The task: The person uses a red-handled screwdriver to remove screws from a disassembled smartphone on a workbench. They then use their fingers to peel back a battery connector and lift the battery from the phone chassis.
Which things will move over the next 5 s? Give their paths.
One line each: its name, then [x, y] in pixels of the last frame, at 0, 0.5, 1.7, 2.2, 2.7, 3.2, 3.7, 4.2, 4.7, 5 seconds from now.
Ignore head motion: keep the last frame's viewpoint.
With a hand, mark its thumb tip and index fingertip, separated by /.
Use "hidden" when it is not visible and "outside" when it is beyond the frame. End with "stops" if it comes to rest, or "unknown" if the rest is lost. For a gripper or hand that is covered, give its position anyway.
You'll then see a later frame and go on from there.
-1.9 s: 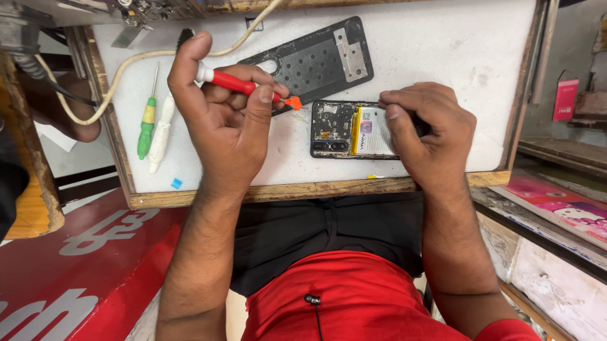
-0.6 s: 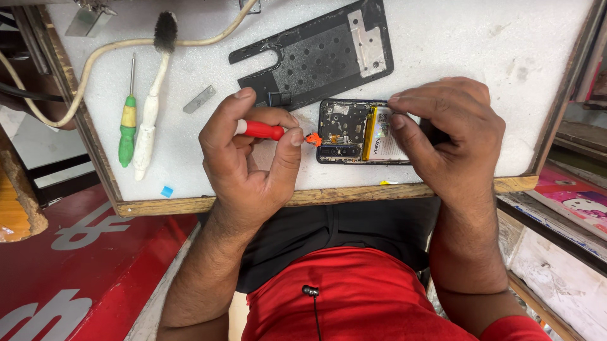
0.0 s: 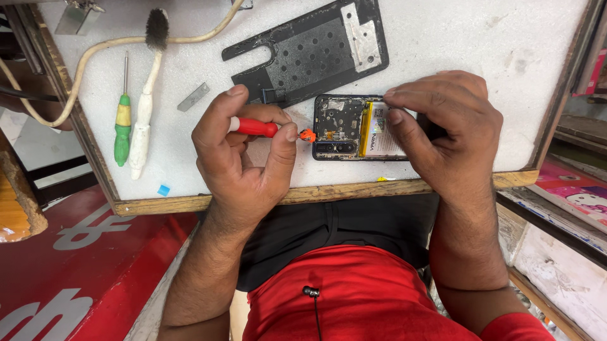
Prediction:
red-handled screwdriver: [269, 130] [271, 139] [269, 146] [270, 143] [278, 154] [328, 187] [322, 173] [319, 168] [324, 162] [316, 148]
opened smartphone with battery: [377, 128] [369, 128] [378, 134] [379, 134] [382, 135] [386, 137] [381, 145] [384, 145] [384, 144] [380, 137]
left hand: [291, 127]/[241, 94] [291, 133]/[245, 103] [293, 137]/[246, 114] [295, 134]/[248, 109] [309, 140]/[267, 134] [359, 204]/[383, 205] [346, 178]/[374, 181] [338, 173]/[367, 175] [334, 168]/[370, 171] [321, 152]/[345, 145]
right hand: [387, 109]/[393, 103] [349, 148]/[348, 127] [323, 170]/[328, 144] [324, 172]/[326, 142] [324, 172]/[329, 142] [332, 165]/[336, 142] [387, 140]/[385, 138] [397, 137]/[394, 135] [415, 126]/[408, 124] [442, 122]/[434, 109]

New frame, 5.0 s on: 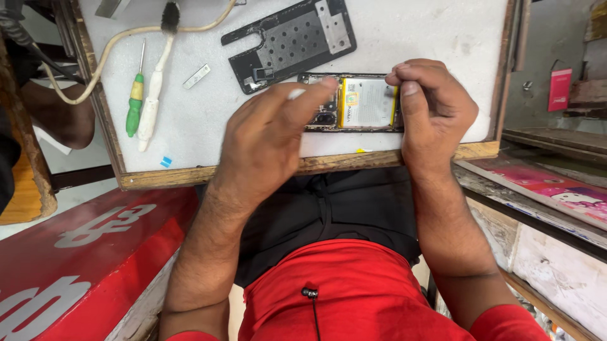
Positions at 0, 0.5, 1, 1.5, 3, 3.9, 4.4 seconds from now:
red-handled screwdriver: [297, 95] [202, 78] [203, 82] [197, 99] stops
opened smartphone with battery: [358, 101] [361, 99] [368, 114] [337, 111] [321, 114] stops
left hand: [303, 106]/[318, 80] [210, 93]/[195, 62] [203, 95]/[190, 70] [313, 134]/[299, 87] [320, 153]/[318, 107] [255, 85]/[250, 55] [262, 80]/[259, 74]
right hand: [410, 83]/[403, 71] [384, 129]/[390, 74] [391, 120]/[394, 103] [342, 144]/[357, 97] [354, 137]/[350, 118] [360, 136]/[349, 115] [390, 111]/[385, 95]

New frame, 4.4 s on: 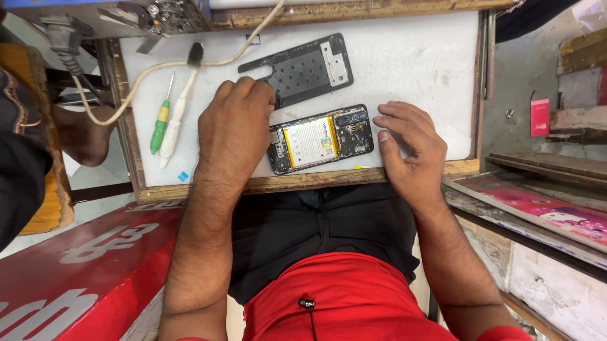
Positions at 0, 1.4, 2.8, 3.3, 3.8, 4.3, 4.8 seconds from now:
opened smartphone with battery: [321, 139] [320, 139] [332, 131] [330, 124] stops
thin metal blade: [213, 98] [213, 98] [300, 124] [294, 105] [300, 105] [316, 112] [302, 107]
left hand: [270, 105]/[268, 100] [173, 122]/[167, 108] [301, 131]/[293, 122] [294, 109]/[291, 100] [301, 111]/[297, 101] [310, 116]/[306, 108] [302, 114]/[299, 106]
right hand: [383, 133]/[378, 119] [348, 148]/[347, 112] [361, 130]/[376, 112] [351, 136]/[369, 111] [341, 141]/[347, 112] stops

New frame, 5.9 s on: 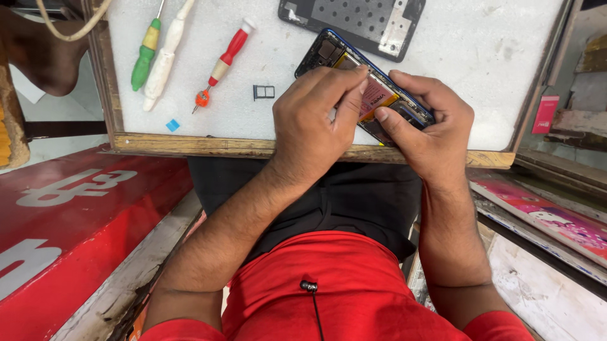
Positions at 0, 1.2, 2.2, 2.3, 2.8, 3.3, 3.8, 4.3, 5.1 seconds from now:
opened smartphone with battery: [367, 89] [365, 87] [368, 87] [365, 88] [366, 85] [370, 96] [358, 95] [357, 94] [352, 95]
thin metal blade: [366, 74] [367, 75] [369, 75] [368, 75] [360, 67] [353, 59] [348, 53] [345, 53] [339, 56]
left hand: [357, 79]/[356, 67] [363, 84]/[362, 73] [365, 85]/[364, 75] [365, 83]/[364, 74] [379, 94]/[378, 81] [351, 68]/[345, 26] [344, 59]/[341, 26] [339, 57]/[339, 36] [334, 59]/[335, 40]
right hand: [379, 111]/[393, 78] [380, 111]/[395, 79] [381, 110]/[395, 78] [380, 111]/[395, 79] [378, 108]/[395, 77] [390, 92]/[396, 72] [383, 77]/[389, 74] [412, 69]/[423, 77] [380, 85]/[377, 64]

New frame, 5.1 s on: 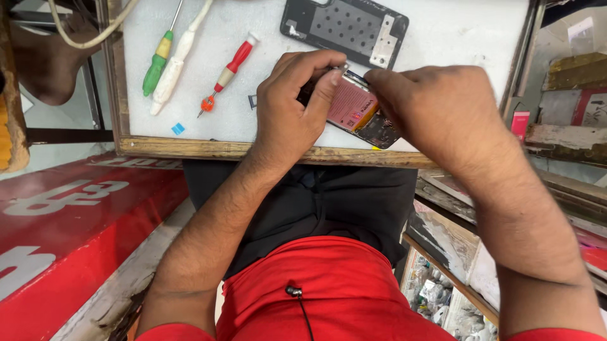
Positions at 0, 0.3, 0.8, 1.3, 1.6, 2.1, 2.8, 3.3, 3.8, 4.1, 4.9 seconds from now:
opened smartphone with battery: [353, 105] [354, 106] [367, 102] [359, 97] [357, 98] [358, 99] [356, 96] [356, 96] stops
thin metal blade: [341, 70] [344, 69] [357, 70] hidden hidden hidden hidden hidden hidden hidden hidden
left hand: [337, 73]/[338, 56] [338, 74]/[341, 60] [350, 83]/[349, 67] [371, 98]/[370, 84] [374, 101]/[371, 90] [374, 103]/[371, 92] [376, 104]/[371, 98] [376, 106]/[371, 109] [385, 108]/[378, 108] stops
right hand: [378, 97]/[375, 78] [375, 92]/[383, 79] [378, 122]/[384, 106] [374, 120]/[381, 97] [371, 120]/[379, 97] [372, 120]/[381, 99] [372, 121]/[382, 100] stops

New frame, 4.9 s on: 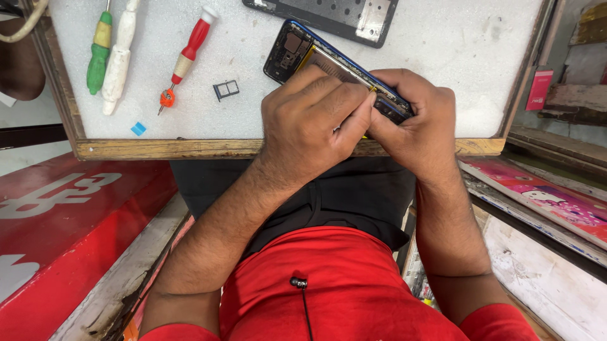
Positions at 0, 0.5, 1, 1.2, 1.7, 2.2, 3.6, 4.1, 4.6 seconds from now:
opened smartphone with battery: [339, 74] [338, 76] [338, 77] [337, 74] [338, 78] [342, 74] [351, 72] stops
left hand: [368, 94]/[360, 95] [365, 93]/[360, 94] [364, 92]/[358, 95] [357, 85]/[352, 89] [357, 85]/[352, 89] [354, 82]/[349, 85] [360, 73]/[356, 78] [368, 80]/[364, 82] [367, 82]/[363, 87]
right hand: [357, 104]/[370, 79] [356, 105]/[368, 80] [357, 104]/[367, 78] [356, 104]/[367, 77] [354, 103]/[363, 77] [360, 104]/[366, 82] [369, 101]/[372, 71] stops

